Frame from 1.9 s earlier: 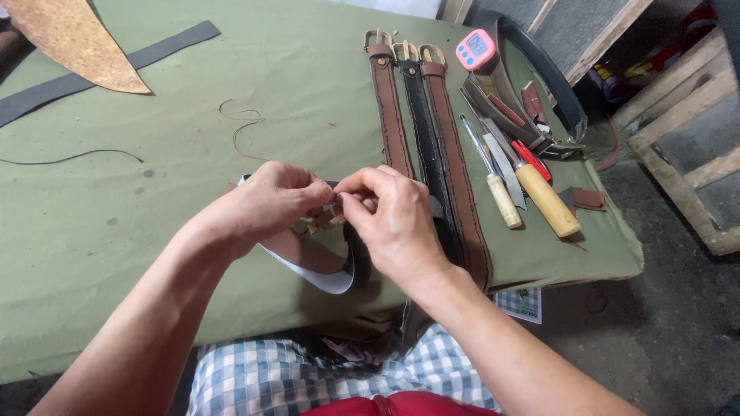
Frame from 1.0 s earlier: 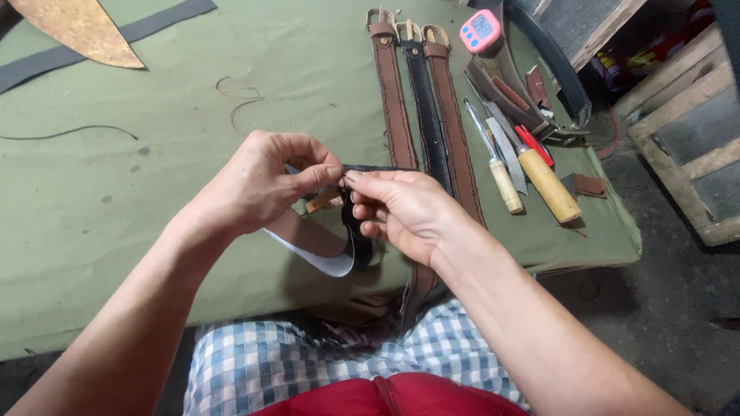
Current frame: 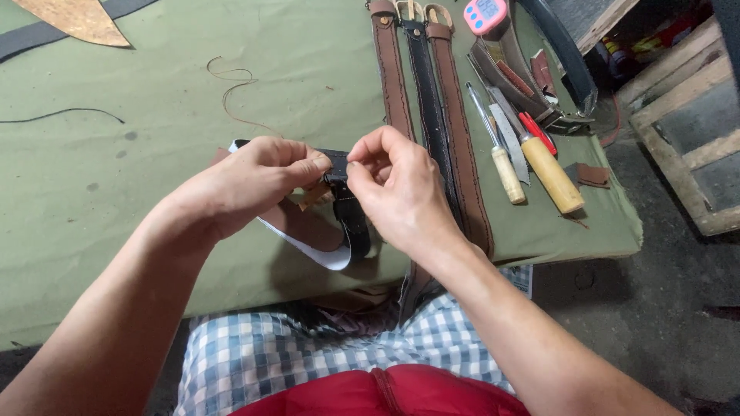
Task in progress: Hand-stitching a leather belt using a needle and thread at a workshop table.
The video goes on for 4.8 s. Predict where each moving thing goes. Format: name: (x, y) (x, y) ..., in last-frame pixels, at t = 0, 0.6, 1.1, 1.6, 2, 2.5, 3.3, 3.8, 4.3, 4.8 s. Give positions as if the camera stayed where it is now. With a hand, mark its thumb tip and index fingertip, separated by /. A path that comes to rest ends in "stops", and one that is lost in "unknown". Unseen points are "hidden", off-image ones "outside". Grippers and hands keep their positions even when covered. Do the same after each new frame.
black and brown leather belt with white backing: (348, 214) (346, 213) (346, 212) (350, 210) (351, 210) (355, 211) stops
dark stitching thread: (338, 165) (328, 170) (332, 161) (336, 158) (339, 164) (337, 160) (348, 160) (350, 151) (355, 148) (355, 157)
left hand: (337, 169)/(337, 197) (340, 170)/(340, 198) (346, 168)/(346, 194) (345, 162)/(341, 171) (343, 177)/(338, 176) (335, 169)/(329, 171) (352, 169)/(346, 171) (350, 153)/(346, 158) (359, 152)/(357, 151) (366, 169)/(357, 166)
right hand: (356, 167)/(353, 163) (353, 177)/(344, 164) (334, 168)/(335, 160) (343, 161)/(342, 159) (342, 156)/(343, 162) (350, 156)/(347, 159) (355, 166)/(351, 158) (365, 153)/(363, 156) (357, 152)/(357, 153) (356, 151)/(357, 150)

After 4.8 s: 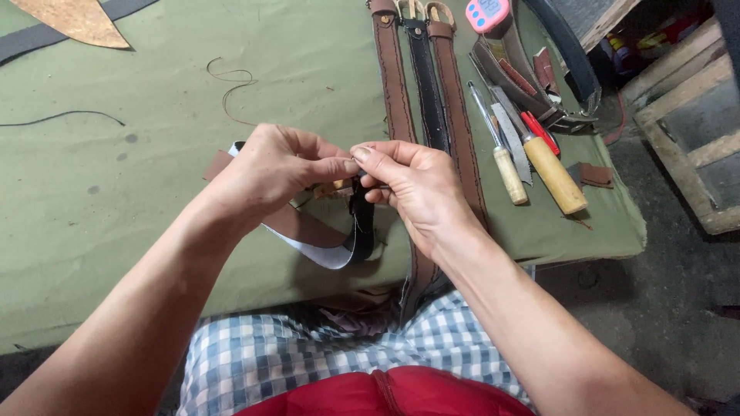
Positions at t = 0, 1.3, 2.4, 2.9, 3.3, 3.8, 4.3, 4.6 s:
dark stitching thread: (355, 159) (346, 157) (351, 162) (351, 168) (354, 172) (347, 175) stops
left hand: (366, 171)/(357, 168) (347, 156)/(348, 160) (351, 176)/(348, 175) (338, 172)/(341, 166) (344, 178)/(349, 178) (341, 170)/(338, 159) (338, 177)/(316, 146) (348, 176)/(332, 158)
right hand: (356, 153)/(357, 151) (367, 161)/(365, 155) (364, 165)/(365, 163) (358, 169)/(364, 139) (358, 171)/(365, 136) (354, 179)/(354, 130) (352, 177)/(336, 171) (356, 173)/(351, 173)

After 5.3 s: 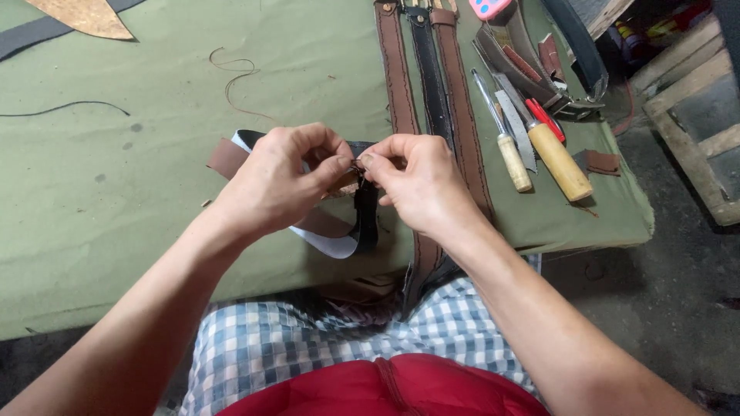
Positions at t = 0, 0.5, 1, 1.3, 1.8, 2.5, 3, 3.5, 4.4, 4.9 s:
dark stitching thread: (355, 163) (345, 158) (342, 155) (347, 155) (351, 163) (350, 165) (348, 163) (352, 167) (347, 162) (345, 168)
left hand: (349, 167)/(355, 171) (343, 162)/(349, 170) (344, 163)/(352, 170) (348, 164)/(353, 169) (332, 166)/(336, 170) (325, 171)/(329, 168) (334, 157)/(334, 154) (340, 162)/(343, 160) (333, 156)/(329, 155) (331, 162)/(330, 162)
right hand: (371, 157)/(363, 161) (355, 161)/(351, 154) (350, 161)/(344, 157) (352, 155)/(348, 161) (383, 152)/(374, 169) (366, 162)/(360, 169) (364, 144)/(366, 153) (368, 152)/(367, 164) (364, 143)/(365, 154) (354, 152)/(352, 167)

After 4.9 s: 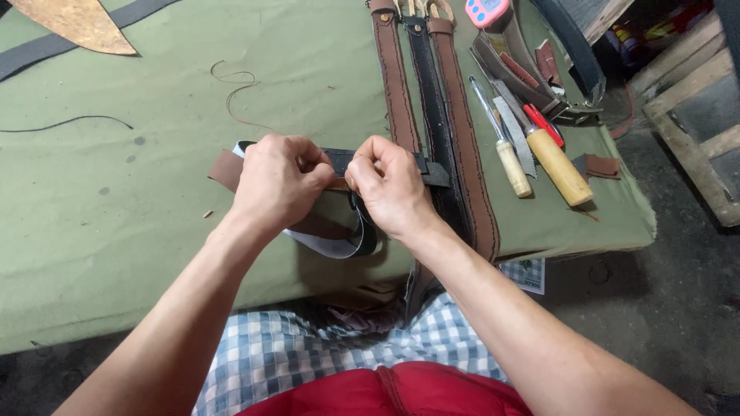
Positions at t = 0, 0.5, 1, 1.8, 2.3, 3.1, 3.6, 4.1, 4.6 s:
dark stitching thread: (342, 177) (341, 171) (343, 156) (338, 156) (339, 157) (344, 160) (336, 147) (338, 156) (349, 146)
left hand: (328, 171)/(328, 171) (322, 163)/(326, 165) (345, 136)/(343, 148) (351, 136)/(340, 150) (350, 129)/(349, 147) (340, 139)/(334, 157) (341, 128)/(331, 145) (341, 144)/(328, 130) (324, 178)/(321, 160)
right hand: (351, 161)/(350, 176) (355, 160)/(350, 171) (354, 151)/(353, 160) (350, 151)/(347, 159) (353, 153)/(349, 162) (360, 151)/(356, 161) (353, 133)/(350, 138) (356, 158)/(344, 143) (350, 152)/(359, 130)

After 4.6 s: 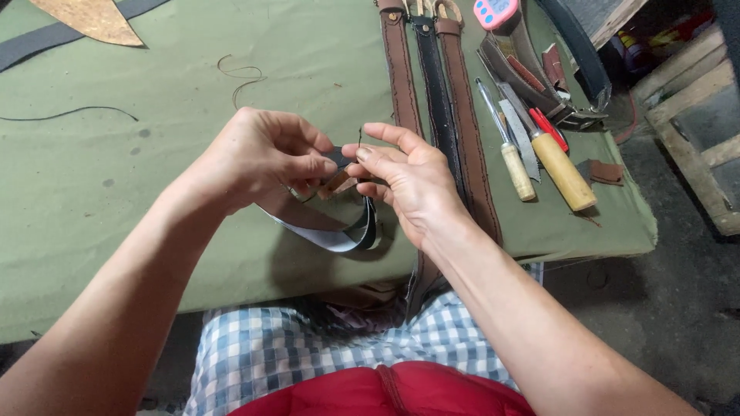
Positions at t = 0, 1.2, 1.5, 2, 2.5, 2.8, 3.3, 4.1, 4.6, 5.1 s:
left hand: (331, 177)/(328, 158) (332, 137)/(335, 146) (333, 140)/(337, 149) (344, 145)/(342, 142) (359, 148)/(351, 145) (345, 142)/(345, 130) (359, 166)/(358, 170) (345, 158)/(359, 163) (338, 151)/(344, 162) (332, 158)/(348, 161)
right hand: (358, 151)/(367, 130) (361, 153)/(362, 138) (363, 150)/(366, 136) (362, 155)/(363, 149) (352, 164)/(350, 161) (359, 155)/(359, 158) (361, 146)/(357, 147) (352, 147)/(351, 145) stops

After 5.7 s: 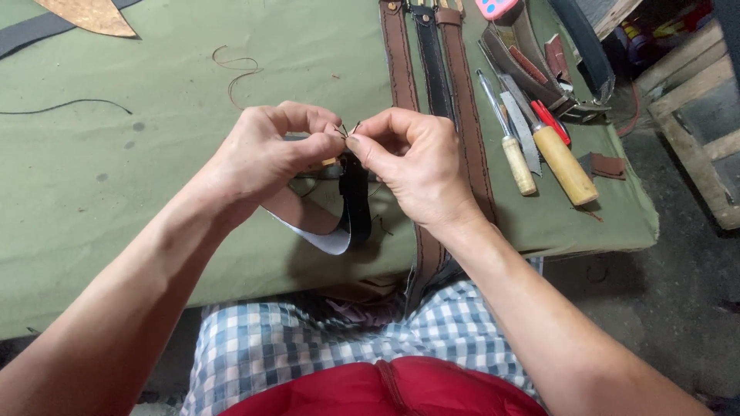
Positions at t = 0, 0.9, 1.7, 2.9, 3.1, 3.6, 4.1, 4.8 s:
black and brown leather belt with white backing: (354, 194) (356, 195) (364, 202) stops
dark stitching thread: (347, 133) (345, 140) (357, 148) (348, 146) (350, 147) (348, 157) (339, 157) (346, 153)
left hand: (342, 157)/(343, 155) (338, 124)/(341, 129) (357, 149)/(354, 146) (337, 145)/(320, 119) (334, 145)/(325, 109) (337, 147)/(328, 130) (331, 147)/(320, 129) (336, 148)/(315, 128)
right hand: (354, 139)/(351, 134) (357, 142)/(360, 130) (356, 152)/(376, 88) (351, 147)/(351, 154) (355, 152)/(350, 157) (353, 156)/(353, 164) (345, 167)/(357, 163) (355, 150)/(359, 158)

